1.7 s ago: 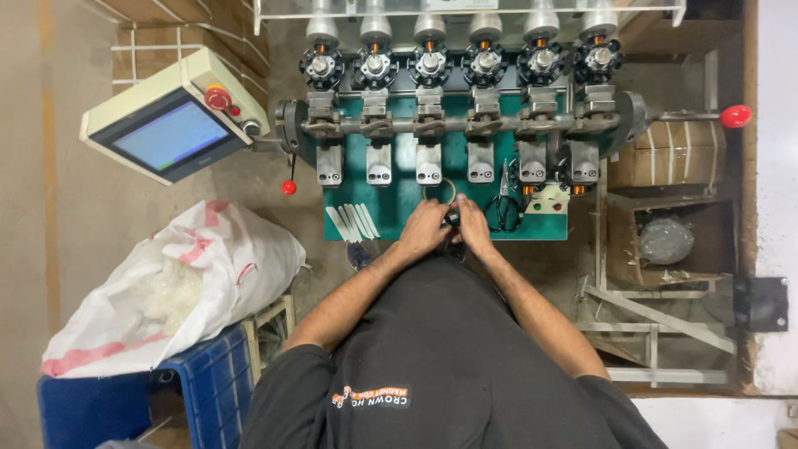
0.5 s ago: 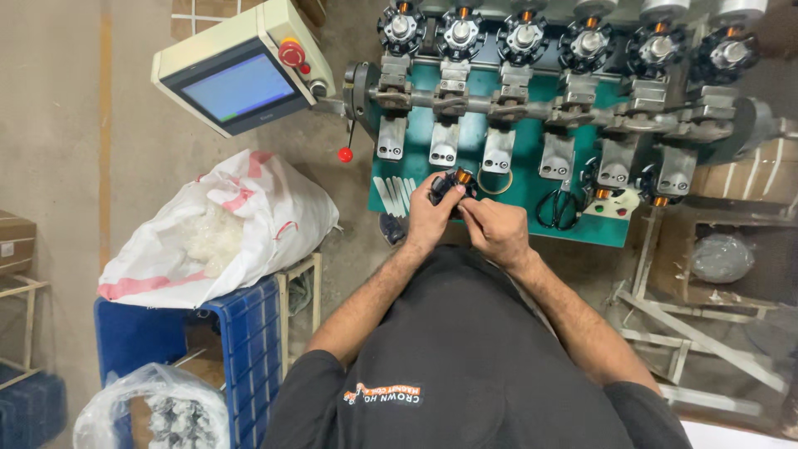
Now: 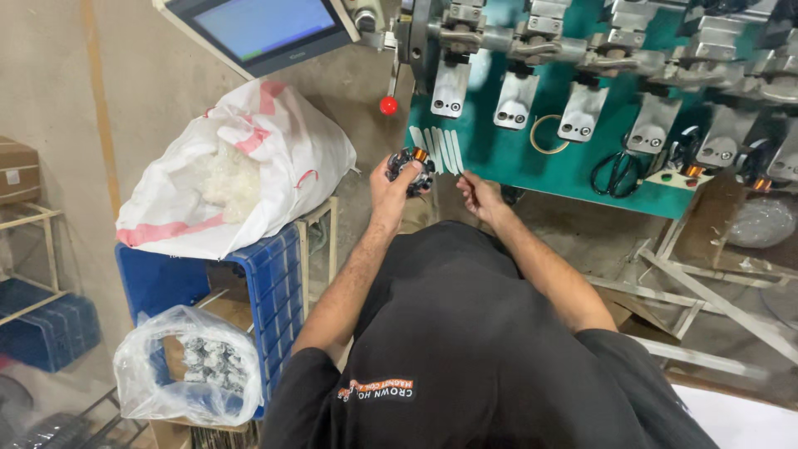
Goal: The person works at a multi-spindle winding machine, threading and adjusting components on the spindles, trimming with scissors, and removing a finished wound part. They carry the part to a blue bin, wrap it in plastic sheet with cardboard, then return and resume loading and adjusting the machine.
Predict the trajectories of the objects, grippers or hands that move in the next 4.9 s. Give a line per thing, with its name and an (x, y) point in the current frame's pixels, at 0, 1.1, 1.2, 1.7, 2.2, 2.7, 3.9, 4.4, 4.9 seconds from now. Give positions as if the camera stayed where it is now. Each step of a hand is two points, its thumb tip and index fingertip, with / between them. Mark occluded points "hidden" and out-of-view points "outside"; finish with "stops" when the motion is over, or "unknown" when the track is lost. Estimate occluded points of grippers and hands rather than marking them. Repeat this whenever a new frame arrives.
black stator with copper coil: (410, 171) (521, 175) (525, 189) (481, 152) (489, 139) stops
black stator with copper coil: (688, 158) (688, 158) (688, 158) (688, 158) (688, 158) (692, 151) (515, 175) (501, 164) (479, 157)
white tape strip: (456, 152) (532, 165) (523, 188) hidden hidden hidden hidden hidden hidden
left hand: (416, 164)/(417, 161) (517, 185)/(528, 131) (511, 202)/(532, 142) (477, 121)/(475, 115) (662, 133)/(655, 131) (685, 82)/(685, 62) (506, 145)/(518, 151) (490, 132)/(499, 133) (481, 155)/(477, 139)
right hand: (460, 163)/(456, 172) (542, 195)/(552, 166) (533, 207)/(541, 180) (493, 134)/(492, 127) (718, 165)/(692, 160) (748, 122)/(698, 122) (527, 154)/(521, 145) (516, 139)/(513, 130) (488, 195)/(489, 191)

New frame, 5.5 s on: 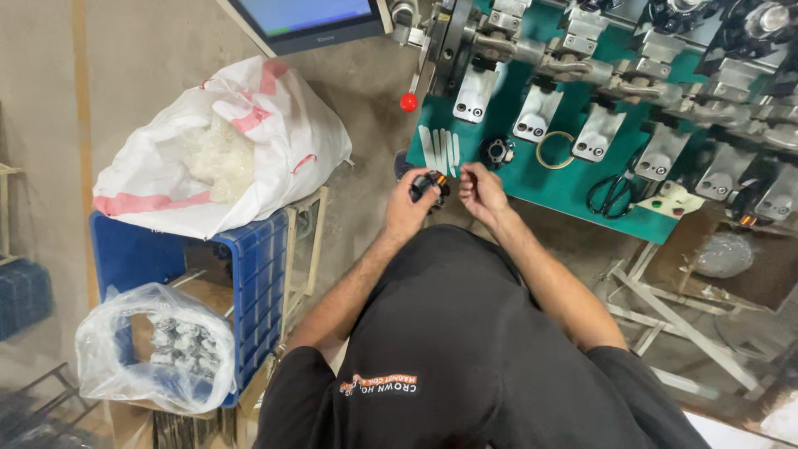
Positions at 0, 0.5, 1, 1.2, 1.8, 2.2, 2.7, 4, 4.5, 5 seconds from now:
black stator with copper coil: (430, 190) (444, 160) (419, 187) (429, 189) (489, 192) (512, 183) (484, 193) (503, 144) stops
black stator with copper coil: (744, 208) (744, 208) (744, 208) (744, 208) (744, 208) (744, 208) (744, 208) (664, 201) (539, 171) (507, 176)
white tape strip: (455, 148) (455, 150) (454, 152) (461, 153) (497, 175) (518, 182) hidden hidden hidden hidden
left hand: (436, 191)/(429, 170) (454, 159)/(443, 140) (428, 189)/(422, 173) (435, 197)/(428, 169) (478, 183)/(498, 166) (503, 192)/(520, 137) (494, 190)/(489, 176) (653, 215)/(666, 176) (539, 151)/(541, 151) (498, 143)/(513, 152)
right hand: (461, 158)/(461, 164) (486, 165)/(486, 177) (453, 161)/(452, 168) (467, 154)/(466, 161) (520, 174)/(525, 176) (519, 200)/(530, 169) (487, 189)/(496, 184) (661, 178)/(649, 201) (572, 191)/(570, 183) (529, 174)/(523, 165)

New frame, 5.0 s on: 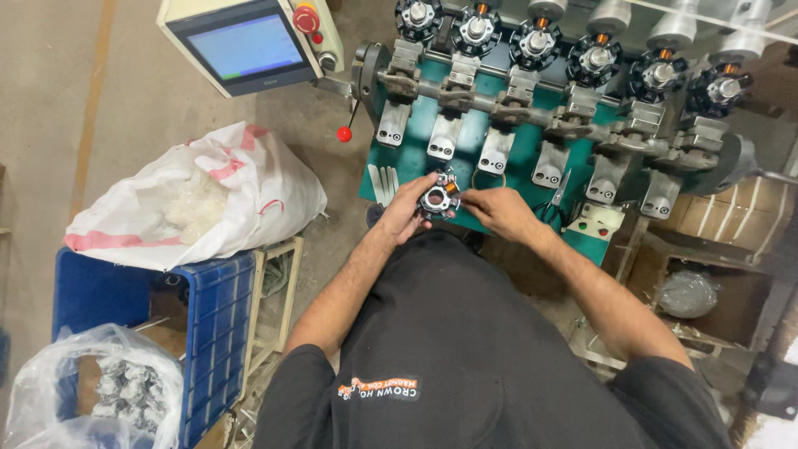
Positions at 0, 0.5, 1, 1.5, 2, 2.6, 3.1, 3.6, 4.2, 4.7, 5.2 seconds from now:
black stator with copper coil: hidden hidden hidden hidden hidden hidden hidden (454, 206) (650, 435) outside outside
black stator with copper coil: (443, 178) (443, 178) (443, 178) (443, 178) (443, 178) (443, 178) (449, 189) (456, 200) (657, 433) outside outside
black stator with copper coil: (438, 201) (437, 200) (389, 187) (362, 212) (397, 205) (433, 225) (449, 179) (465, 186) (670, 432) outside outside
white tape strip: (395, 181) (395, 181) (395, 181) (391, 189) (420, 202) (435, 231) hidden hidden hidden hidden hidden
left hand: (433, 177)/(449, 186) (431, 178)/(442, 185) (398, 194)/(398, 187) (382, 230)/(374, 210) (405, 202)/(425, 193) (431, 234)/(452, 211) (457, 180)/(449, 164) (466, 187)/(455, 176) (491, 245)/(486, 242) (505, 243)/(501, 236) (427, 225)/(421, 231)
right hand: (464, 204)/(459, 197) (453, 182)/(447, 173) (408, 219)/(414, 224) (401, 198)/(401, 205) (436, 204)/(442, 204) (437, 243)/(448, 231) (449, 181)/(455, 176) (456, 179)/(451, 191) (650, 418)/(638, 408) outside (576, 291)/(570, 289)

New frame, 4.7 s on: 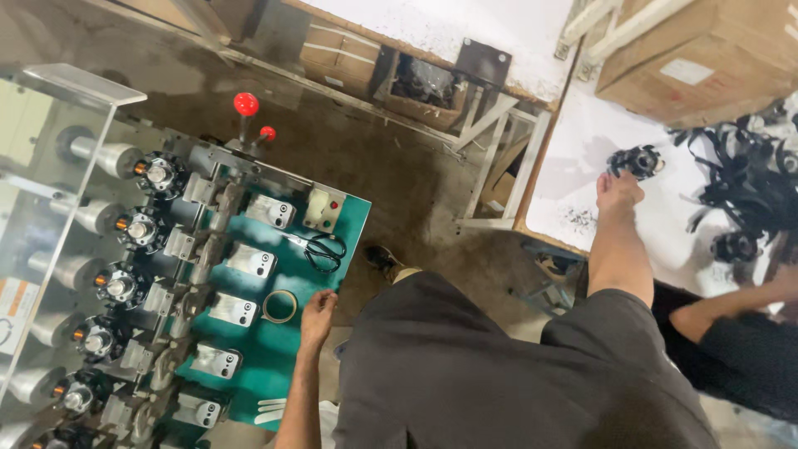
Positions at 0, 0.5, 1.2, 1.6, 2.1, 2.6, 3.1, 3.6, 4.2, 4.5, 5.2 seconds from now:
left hand: (336, 290)/(333, 287) (317, 361)/(326, 363) outside outside outside outside outside outside outside outside outside
right hand: (631, 157)/(623, 159) (388, 222)/(389, 223) (342, 340)/(349, 333) (356, 416)/(358, 407) outside outside outside outside outside outside outside

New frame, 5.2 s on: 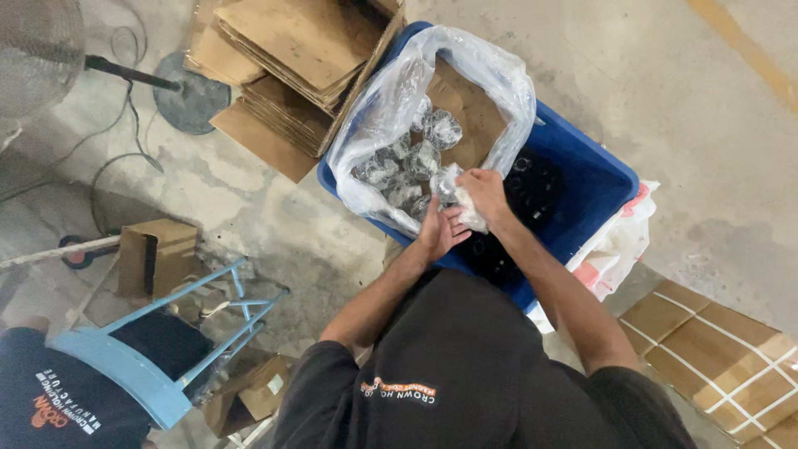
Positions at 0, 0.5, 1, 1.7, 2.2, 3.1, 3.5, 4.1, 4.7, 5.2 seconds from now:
plastic-wrapped stator core: (449, 187) (517, 236) hidden hidden hidden hidden hidden hidden hidden hidden
plastic-wrapped stator core: (421, 207) (421, 207) (421, 207) (425, 209) (494, 221) (508, 246) (515, 255) hidden hidden hidden
plastic-wrapped stator core: (441, 128) (441, 128) (441, 128) (441, 128) (441, 128) (441, 128) (441, 128) (444, 123) (504, 173) (517, 234)
bunch of clear plastic wrappers: (471, 215) (552, 264) (501, 261) (450, 245) (514, 277) (505, 263) (511, 271) (514, 269) (496, 233) (500, 259)
left hand: (437, 184)/(473, 197) (509, 192)/(508, 208) (483, 232)/(482, 223) (422, 210)/(444, 229) (480, 179)/(505, 194) (504, 239)/(505, 233) (511, 244)/(512, 237) (448, 116)/(435, 121) (481, 159)/(479, 165) (488, 235)/(487, 240)
right hand: (455, 174)/(453, 182) (536, 241)/(541, 224) (502, 241)/(503, 238) (427, 198)/(433, 198) (515, 250)/(513, 241) (523, 231)/(518, 238) (522, 242)/(520, 243) (524, 250)/(533, 260) (527, 195)/(508, 185) (521, 225)/(511, 220)

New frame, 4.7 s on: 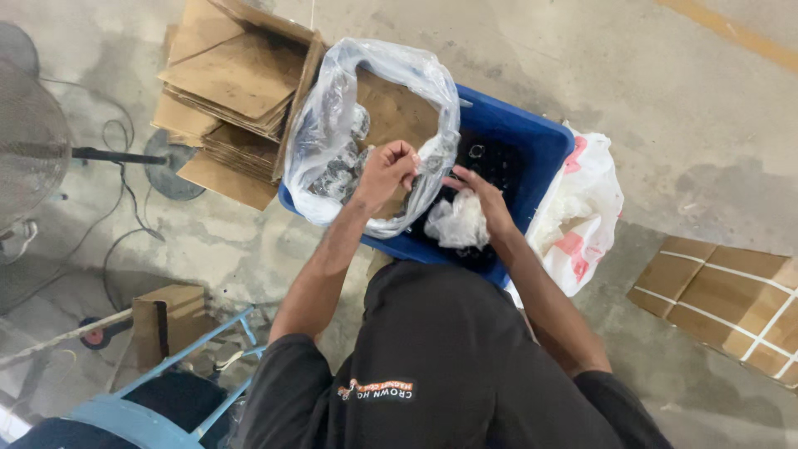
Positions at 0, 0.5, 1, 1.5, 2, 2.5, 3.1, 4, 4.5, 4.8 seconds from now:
plastic-wrapped stator core: (430, 160) (467, 215) hidden hidden hidden hidden hidden hidden hidden hidden
plastic-wrapped stator core: (369, 165) (369, 165) (372, 162) (443, 170) hidden hidden hidden hidden hidden hidden
plastic-wrapped stator core: (358, 197) (358, 197) (358, 197) (358, 197) (358, 197) (360, 191) (447, 197) hidden hidden hidden
bunch of clear plastic wrappers: (456, 222) (473, 248) (479, 253) (451, 216) (469, 247) (473, 244) (455, 239) (618, 229) hidden hidden
left hand: (418, 155)/(418, 162) (445, 225)/(446, 230) (384, 155)/(377, 162) (429, 176)/(421, 183) (386, 209)/(384, 210) (370, 197)/(363, 198) (433, 201)/(429, 202) (367, 114)/(356, 121) (371, 121)/(359, 125) (354, 109)/(342, 114)
right hand: (474, 179)/(457, 175) (483, 211)/(474, 209) (476, 231)/(477, 216) (462, 171)/(446, 163) (462, 225)/(467, 222) (472, 213)/(476, 212) (454, 197)/(437, 195) (649, 232)/(653, 228) (477, 250)/(470, 246) (515, 251)/(515, 237)

